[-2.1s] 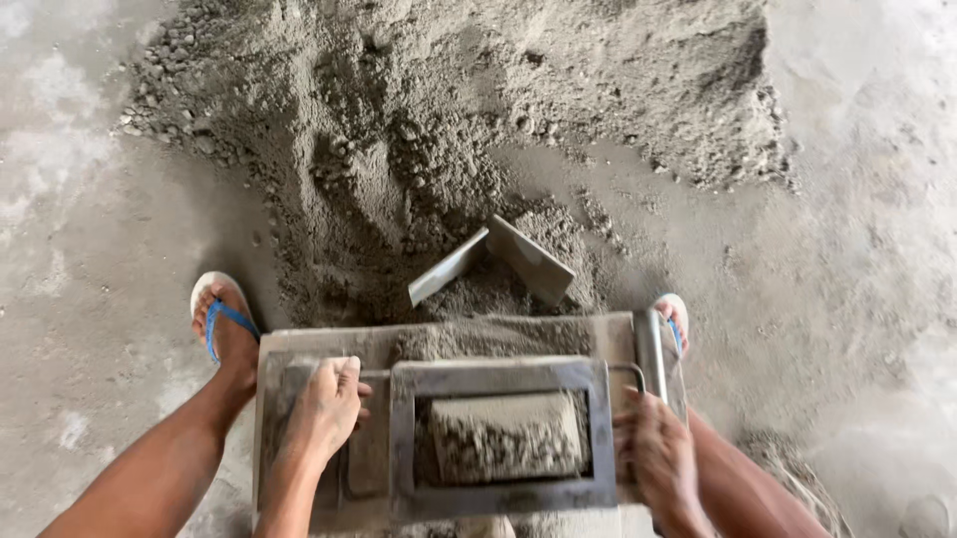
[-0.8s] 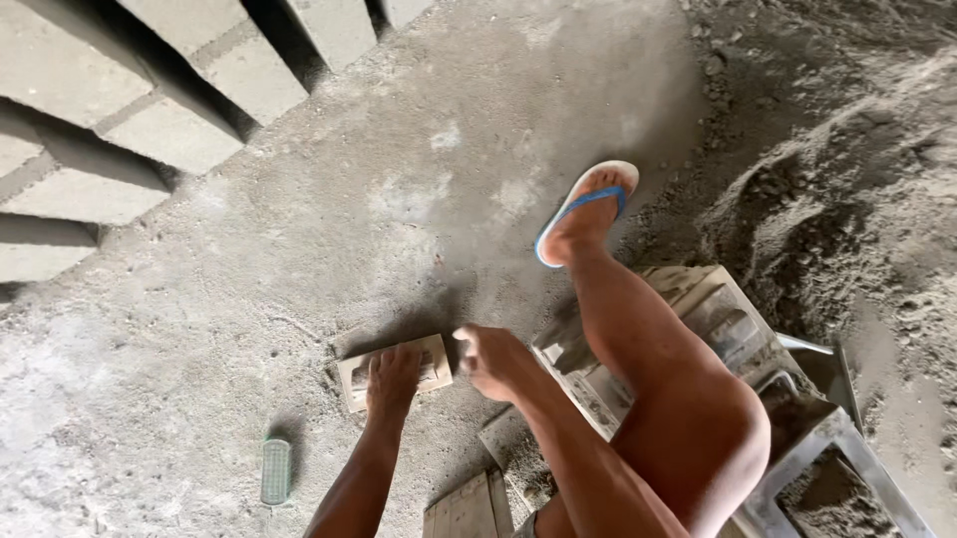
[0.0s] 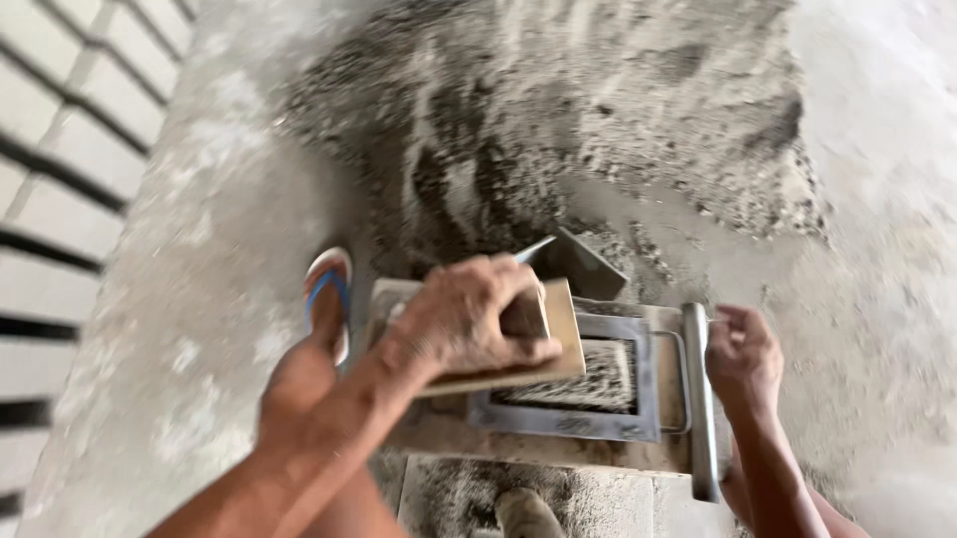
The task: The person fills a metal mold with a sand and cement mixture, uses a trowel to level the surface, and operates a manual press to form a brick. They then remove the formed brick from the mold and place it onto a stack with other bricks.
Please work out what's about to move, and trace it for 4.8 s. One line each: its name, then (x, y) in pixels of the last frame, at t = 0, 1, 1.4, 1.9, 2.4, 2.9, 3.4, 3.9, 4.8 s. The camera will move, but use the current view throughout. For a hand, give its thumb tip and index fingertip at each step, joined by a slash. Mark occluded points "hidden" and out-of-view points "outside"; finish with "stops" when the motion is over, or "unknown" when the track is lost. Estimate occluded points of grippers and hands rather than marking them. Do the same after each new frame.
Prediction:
wooden tamping block: (501, 341) (591, 365) (566, 373) (555, 362) (564, 363) (559, 377) (571, 371) (575, 365) (245, 370)
steel pipe: (698, 400) (751, 387) (630, 429) (616, 427) (596, 437) (599, 446) (639, 473) (669, 424) (674, 396)
left hand: (550, 366)/(526, 314) (647, 372)/(637, 354) (561, 429)/(545, 324) (546, 424)/(535, 329) (545, 429)/(535, 334) (545, 427)/(535, 333) (581, 424)/(564, 331) (614, 412)/(602, 344) (299, 385)/(271, 345)
right hand: (711, 329)/(716, 317) (849, 335)/(814, 349) (676, 415)/(690, 401) (660, 407)/(645, 426) (630, 411)/(611, 441) (622, 419)/(599, 444) (671, 435)/(640, 466) (737, 428)/(721, 445) (308, 358)/(287, 332)

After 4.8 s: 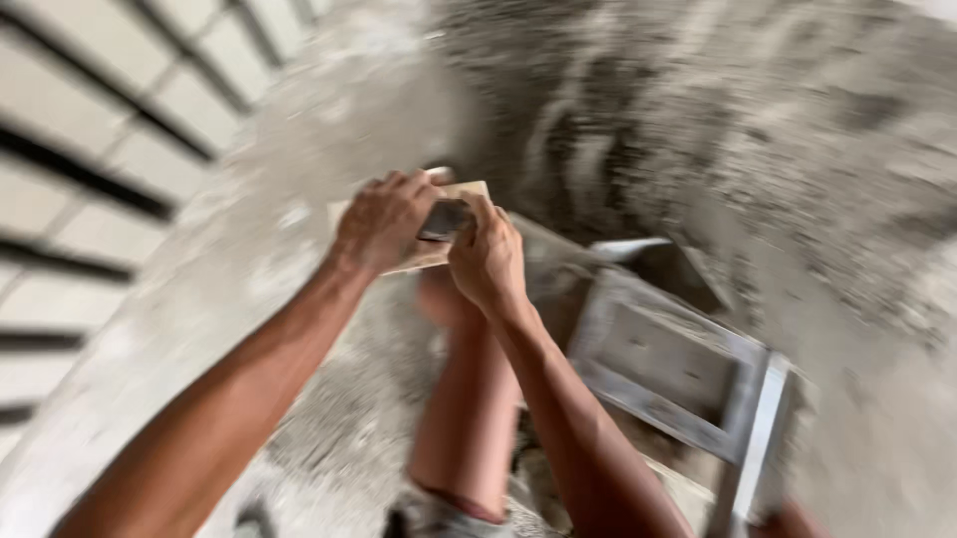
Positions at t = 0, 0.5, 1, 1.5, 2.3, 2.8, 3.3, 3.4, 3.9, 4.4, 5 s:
wooden tamping block: (416, 227) (326, 391) (382, 375) (490, 341) stops
flat metal trowel plate: hidden hidden hidden hidden outside outside outside outside outside (953, 500) (688, 337)
left hand: (450, 262)/(443, 215) (349, 394)/(331, 367) (668, 300)/(667, 260) (660, 394)/(677, 348) outside outside outside outside (852, 413)/(851, 384) (668, 307)/(671, 276) (607, 267)/(627, 241)
right hand: (481, 239)/(468, 209) (334, 356)/(326, 346) (749, 399)/(762, 377) (695, 388)/(716, 348) outside outside outside outside outside (844, 501)/(864, 499) (653, 347)/(708, 333)

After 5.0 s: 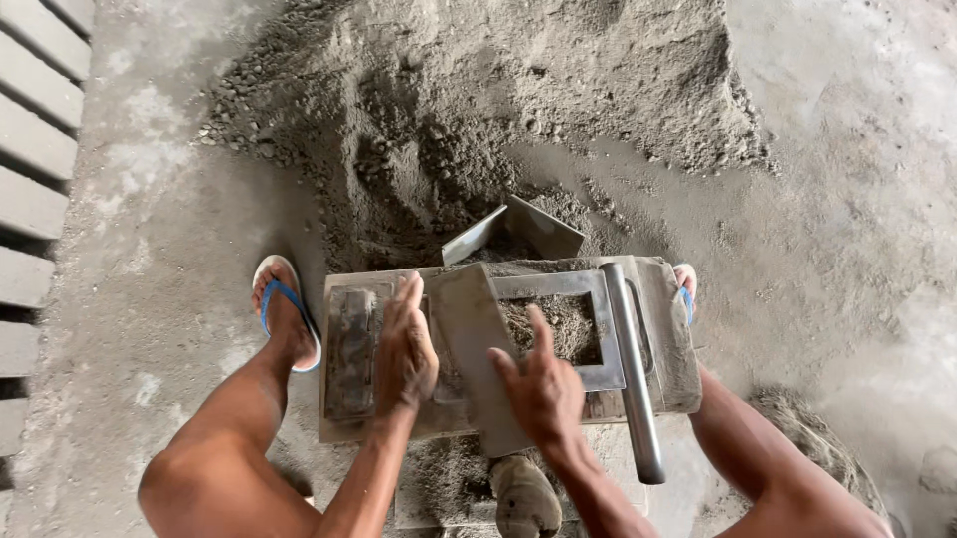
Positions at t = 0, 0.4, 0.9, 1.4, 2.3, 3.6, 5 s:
flat metal trowel plate: (486, 359) (576, 346) (631, 294) (635, 313) (587, 326) (564, 357) (889, 503)
left hand: (415, 322)/(423, 286) (471, 325)/(472, 290) (473, 318)/(472, 282) (466, 311)/(466, 276) (470, 320)/(465, 284) (477, 332)/(464, 294) outside/(950, 449)
right hand: (492, 362)/(531, 318) (589, 347)/(625, 309) (646, 303)/(645, 291) (649, 320)/(650, 315) (599, 338)/(622, 301) (588, 386)/(592, 360) outside/(894, 517)

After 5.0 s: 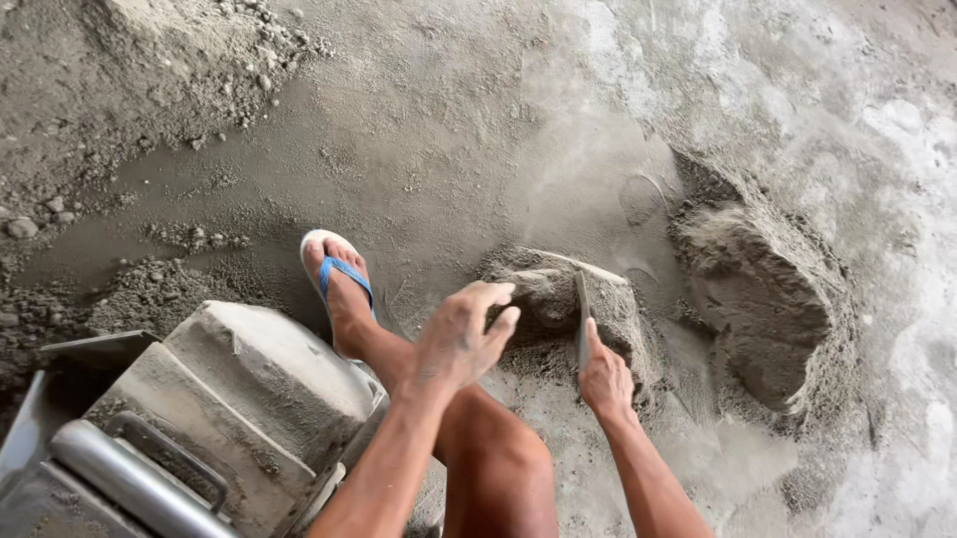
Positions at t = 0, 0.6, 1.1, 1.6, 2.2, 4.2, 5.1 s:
steel pipe: (147, 486) (147, 486) (147, 486) (147, 486) outside outside outside
left hand: (515, 315)/(514, 303) outside outside outside outside outside outside
right hand: (600, 375)/(593, 328) outside outside outside/(166, 534) (170, 537)/(196, 526) outside outside

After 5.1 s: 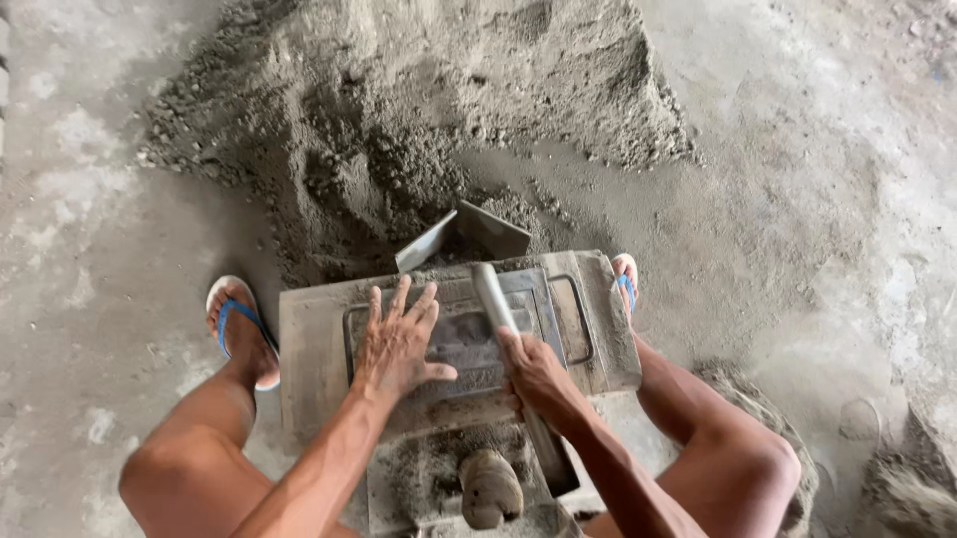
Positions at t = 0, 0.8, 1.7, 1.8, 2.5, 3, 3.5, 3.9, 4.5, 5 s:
metal brick mold with handles: (467, 335) (467, 335) (473, 348) (472, 347) (506, 457) (503, 493) (499, 473) (489, 470) stops
steel pipe: (522, 380) (500, 398) (613, 331) (602, 324) stops
dark metal press lid: (467, 335) (466, 337) (473, 342) (472, 340) (504, 452) outside outside (524, 522) (527, 516) (310, 367)
left hand: (461, 395)/(434, 318) (460, 397)/(431, 318) (365, 312)/(362, 333) (364, 314)/(362, 334) (422, 362)/(414, 376) (401, 479)/(401, 503) (406, 467)/(409, 501) outside/(533, 506) outside/(523, 485) (348, 363)/(309, 358)
right hand: (509, 344)/(501, 372) (485, 364)/(484, 390) (600, 322)/(616, 338) (596, 323)/(614, 332) (621, 440)/(616, 443) (613, 446)/(602, 465) (599, 449)/(592, 445) (607, 535)/(598, 496) (591, 526)/(582, 478) (348, 343)/(325, 310)

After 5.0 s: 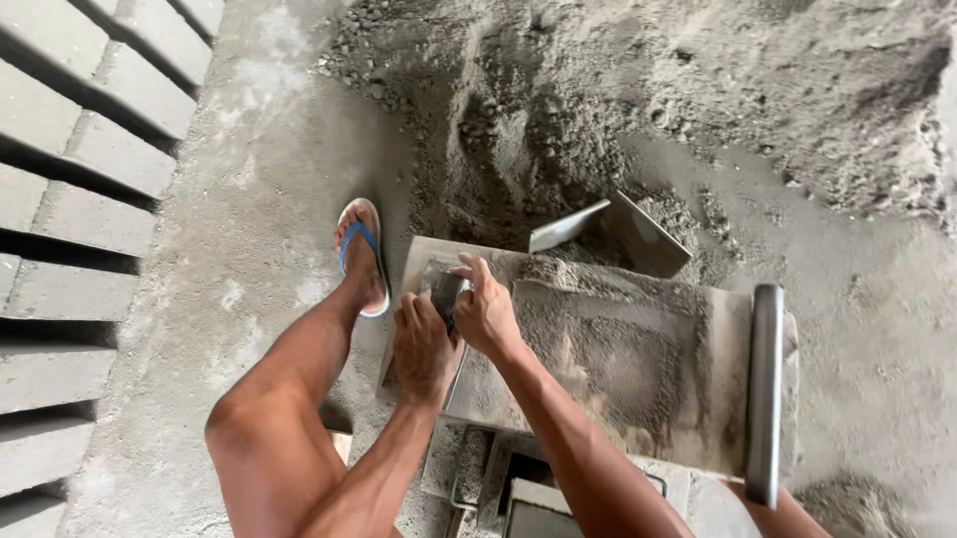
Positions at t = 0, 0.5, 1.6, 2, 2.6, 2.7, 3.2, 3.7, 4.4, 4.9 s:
dark metal press lid: (431, 321) (428, 350) hidden hidden hidden hidden hidden hidden hidden hidden
molded cement brick: (556, 513) (556, 513) (466, 163) hidden hidden hidden hidden hidden outside outside
left hand: (466, 329)/(431, 311) (485, 416)/(492, 434) unknown
right hand: (474, 310)/(462, 268) (710, 500)/(695, 503) unknown

